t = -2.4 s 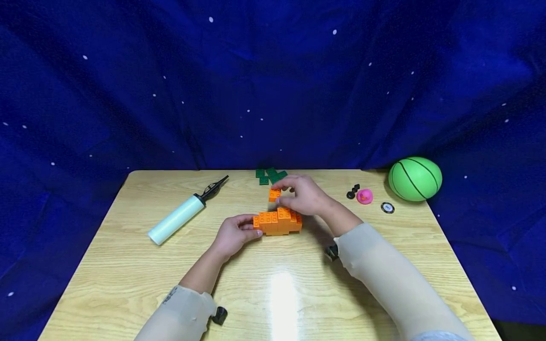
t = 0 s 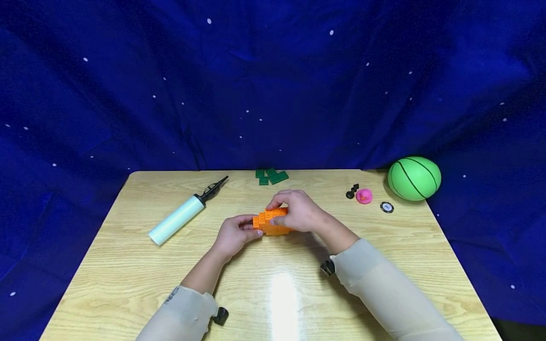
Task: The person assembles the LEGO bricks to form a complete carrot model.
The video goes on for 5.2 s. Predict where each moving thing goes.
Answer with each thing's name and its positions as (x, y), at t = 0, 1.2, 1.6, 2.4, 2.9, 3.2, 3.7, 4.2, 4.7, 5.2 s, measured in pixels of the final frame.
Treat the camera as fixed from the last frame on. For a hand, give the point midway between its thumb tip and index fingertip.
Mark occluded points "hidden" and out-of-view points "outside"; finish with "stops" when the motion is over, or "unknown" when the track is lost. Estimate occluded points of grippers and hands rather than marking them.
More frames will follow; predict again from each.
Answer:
green LEGO brick: (282, 175) (282, 175) (282, 175) (282, 175) (282, 176) (285, 181) (290, 190) (292, 196) (294, 198) (295, 200)
right hand: (272, 214) (282, 198) (286, 191) (286, 181) (285, 177) (287, 180) (291, 188) (291, 192) (293, 194) (296, 198)

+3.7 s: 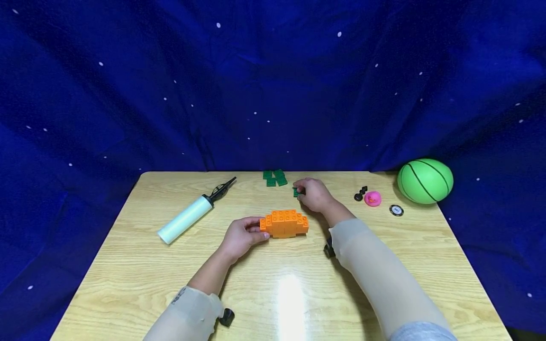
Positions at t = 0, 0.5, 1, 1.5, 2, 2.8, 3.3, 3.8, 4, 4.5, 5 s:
green LEGO brick: (297, 191) (299, 198) (301, 200) (302, 201) (299, 210) stops
right hand: (298, 189) (298, 193) (300, 195) (303, 200) (299, 208) (296, 212) (296, 212) (296, 212) (297, 213) (295, 208) (298, 192)

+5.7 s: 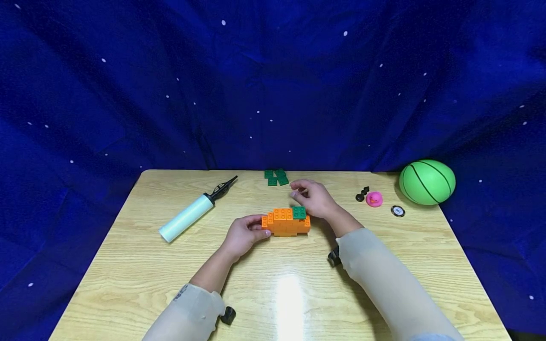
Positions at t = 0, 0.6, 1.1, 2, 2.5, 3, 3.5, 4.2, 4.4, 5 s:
green LEGO brick: (283, 180) (283, 180) (282, 181) (292, 197) (294, 194) (292, 193) (291, 202) (288, 211) stops
right hand: (294, 188) (289, 184) (285, 183) (294, 194) (296, 192) (294, 192) (293, 200) (289, 209) stops

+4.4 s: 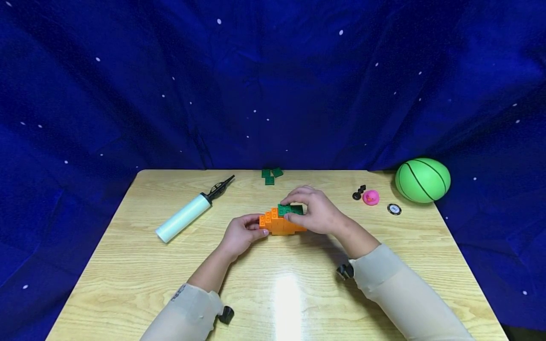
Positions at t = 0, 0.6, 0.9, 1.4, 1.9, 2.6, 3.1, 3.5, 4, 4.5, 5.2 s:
green LEGO brick: (270, 181) (270, 181) (270, 181) (270, 181) (270, 181) (270, 181) (270, 181) (270, 181) (270, 181) (270, 181) (284, 195)
right hand: (286, 209) (286, 211) (286, 211) (286, 211) (286, 212) (289, 199) (288, 188) (283, 186) (279, 185) (273, 186) (286, 193)

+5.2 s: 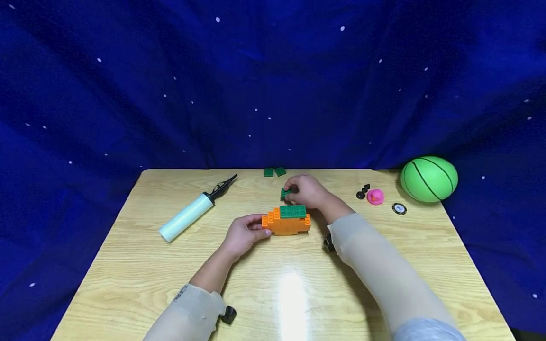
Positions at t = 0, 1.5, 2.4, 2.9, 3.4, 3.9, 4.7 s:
green LEGO brick: (286, 194) (272, 208) stops
right hand: (288, 193) (275, 208) (276, 212) (278, 211) (286, 199) (291, 182) (283, 179)

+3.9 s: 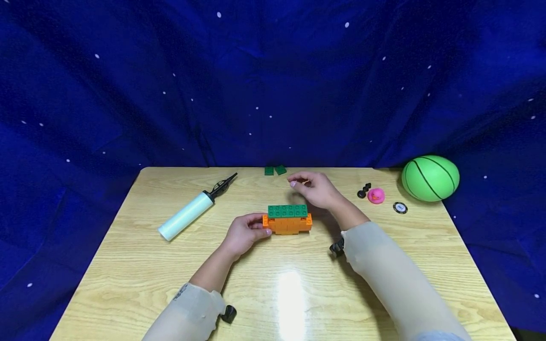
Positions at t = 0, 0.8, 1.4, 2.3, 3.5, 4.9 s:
green LEGO brick: (281, 170) (280, 170) (286, 179) (300, 192) (306, 209) (307, 210)
right hand: (292, 181) (284, 178) (288, 183) (300, 191) (306, 207) (304, 208)

